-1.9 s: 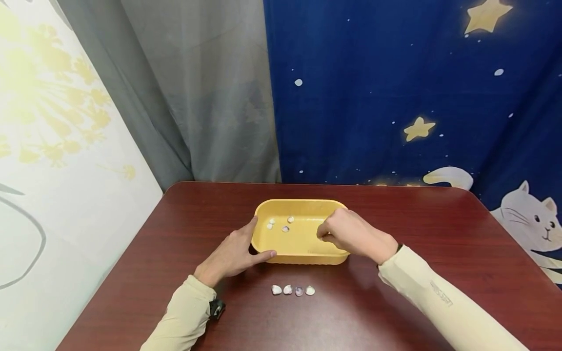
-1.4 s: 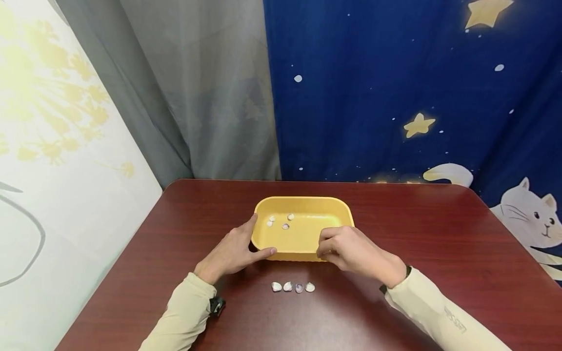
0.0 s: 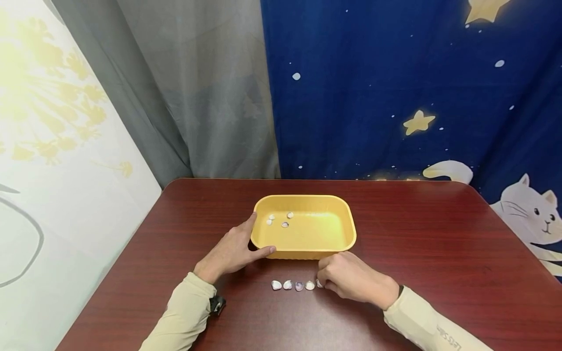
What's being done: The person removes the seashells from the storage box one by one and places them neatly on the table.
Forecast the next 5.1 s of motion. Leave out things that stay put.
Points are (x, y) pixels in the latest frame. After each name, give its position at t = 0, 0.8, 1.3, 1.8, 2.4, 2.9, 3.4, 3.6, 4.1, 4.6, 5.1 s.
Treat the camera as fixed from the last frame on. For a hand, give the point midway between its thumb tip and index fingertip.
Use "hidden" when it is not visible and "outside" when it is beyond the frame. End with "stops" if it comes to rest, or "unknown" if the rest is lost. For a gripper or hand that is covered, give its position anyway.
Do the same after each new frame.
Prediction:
small purple-gray seashell: (285, 224) (285, 224) (285, 224) (285, 224) hidden hidden (286, 223) (288, 228) (287, 249) (282, 273) (276, 298)
right hand: (319, 287) (321, 268) (312, 241) (296, 221) (279, 225) (281, 224) (281, 225) (282, 229) (283, 251) (277, 279) (271, 296)

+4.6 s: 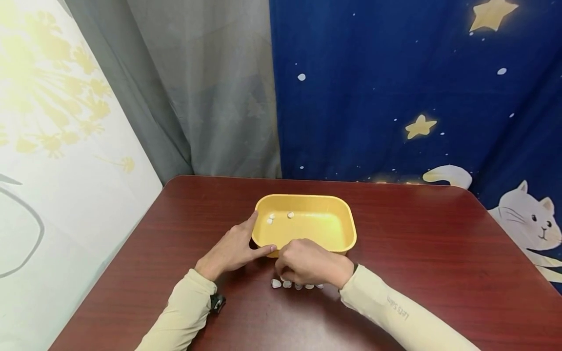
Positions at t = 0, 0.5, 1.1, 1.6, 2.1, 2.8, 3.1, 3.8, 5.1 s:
small purple-gray seashell: (283, 273) (277, 297) stops
small cream seashell: (291, 214) (291, 214) (291, 214) (291, 214) (291, 214) (290, 216) (290, 216) hidden (294, 231)
right hand: (278, 279) (272, 296) (272, 300) (272, 296) (278, 261) (284, 216) (285, 216) (288, 216) (289, 231)

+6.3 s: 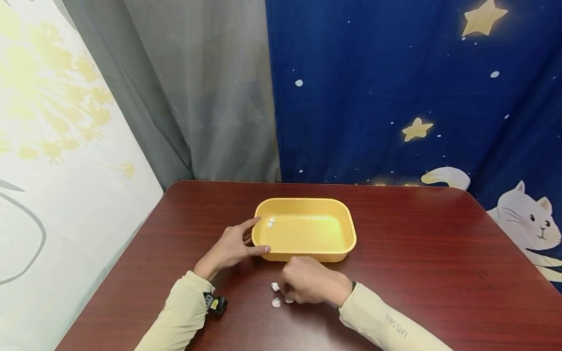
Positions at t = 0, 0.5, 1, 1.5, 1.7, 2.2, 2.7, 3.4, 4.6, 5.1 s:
right hand: (286, 297) (286, 300) (280, 291) (278, 262) (274, 248) (270, 225) (266, 222) (263, 225) (280, 225) (291, 254)

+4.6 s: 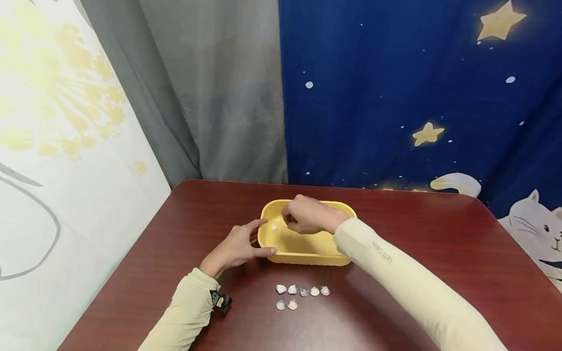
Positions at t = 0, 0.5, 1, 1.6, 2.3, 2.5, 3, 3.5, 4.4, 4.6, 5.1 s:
right hand: (286, 226) (297, 256) (304, 298) (303, 302) (302, 280) (298, 268) (282, 231) (272, 228) (271, 228) (269, 226) (274, 231)

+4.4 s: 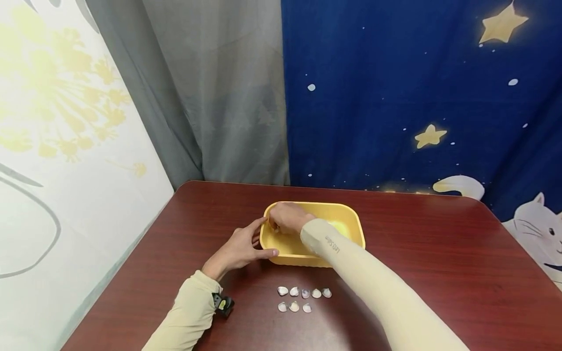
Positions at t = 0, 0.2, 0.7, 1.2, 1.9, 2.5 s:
right hand: (272, 229) (271, 227) (275, 232) (282, 234) (304, 278) (313, 304)

